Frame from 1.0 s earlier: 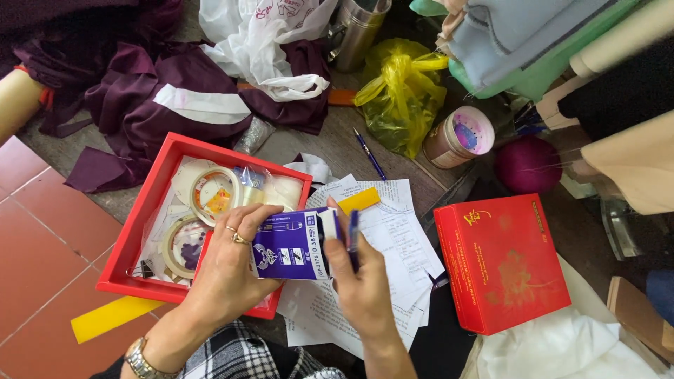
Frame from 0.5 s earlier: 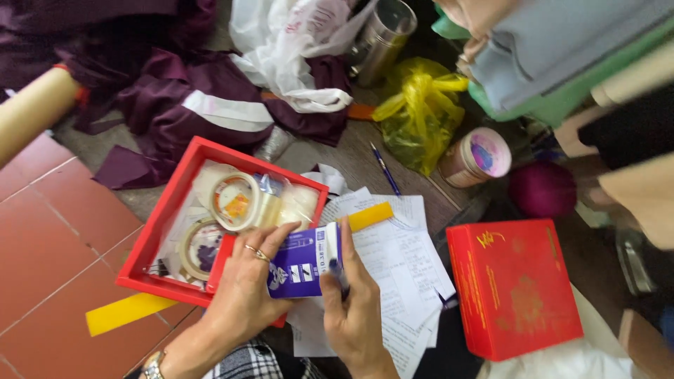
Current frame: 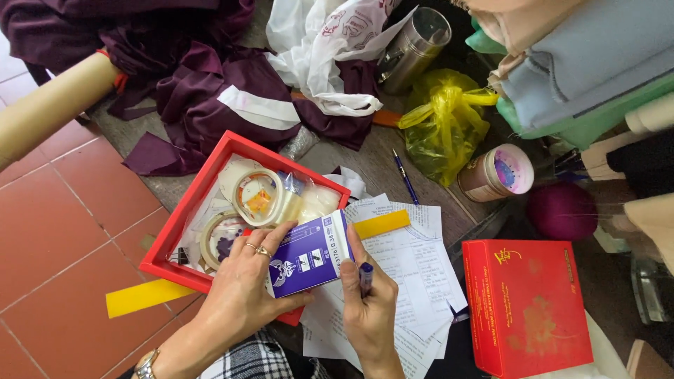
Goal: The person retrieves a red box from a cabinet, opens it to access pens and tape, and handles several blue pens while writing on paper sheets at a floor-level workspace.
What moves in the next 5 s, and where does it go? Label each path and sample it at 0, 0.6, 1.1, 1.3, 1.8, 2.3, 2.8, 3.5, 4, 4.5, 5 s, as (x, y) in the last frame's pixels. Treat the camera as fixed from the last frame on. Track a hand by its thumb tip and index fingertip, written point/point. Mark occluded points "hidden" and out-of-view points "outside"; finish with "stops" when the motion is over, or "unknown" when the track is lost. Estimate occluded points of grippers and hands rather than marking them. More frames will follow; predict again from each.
blue and white pen carton: (305, 256) (297, 261) (283, 257) (281, 251) (234, 206) (236, 195) (239, 198) (235, 197) (244, 174) hidden hidden
blue pen: (365, 280) (397, 252) (331, 292) (336, 266) (380, 245) (510, 271) outside outside (412, 283) (340, 285) (339, 284)
red box lid with gold lotus: (527, 305) (527, 305) (527, 305) (527, 305) (527, 305) (527, 305) (535, 297) (561, 311) (328, 212) (244, 214) (250, 214)
left hand: (314, 301)/(294, 221) (292, 299)/(288, 227) (298, 292)/(276, 220) (298, 284)/(272, 210) (246, 243)/(215, 203) (255, 252)/(236, 197) (244, 263)/(253, 219) (253, 263)/(248, 216) (208, 186)/(235, 169) (167, 207)/(184, 194) (176, 191)/(191, 199)
right hand: (344, 269)/(350, 231) (344, 247)/(346, 248) (318, 270)/(325, 235) (309, 261)/(322, 223) (359, 239)/(343, 241) (493, 267)/(468, 263) (542, 357)/(528, 371) (550, 368)/(529, 366) (383, 299)/(372, 290) (312, 297)/(314, 272) (315, 293)/(313, 281)

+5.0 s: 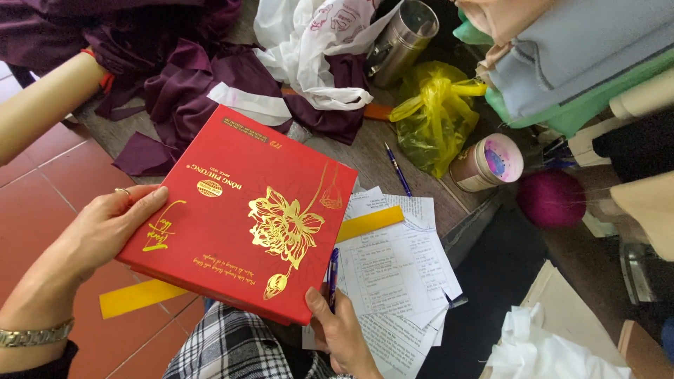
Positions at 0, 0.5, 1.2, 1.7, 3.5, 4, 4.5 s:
blue pen: (333, 279) (329, 288) (327, 294) (331, 276) outside (180, 305) outside
red box lid with gold lotus: (240, 213) (234, 222) (238, 224) (242, 226) hidden hidden (15, 342)
wooden cabinet door: hidden hidden hidden hidden (132, 376) (167, 307) outside
left hand: (164, 192)/(181, 199) (159, 202)/(177, 216) (157, 228)/(176, 227) (174, 212)/(184, 220) unknown
right hand: (309, 288)/(307, 277) (302, 300)/(298, 290) (294, 307)/(303, 290) (311, 280)/(310, 276) outside (175, 316)/(186, 296) outside

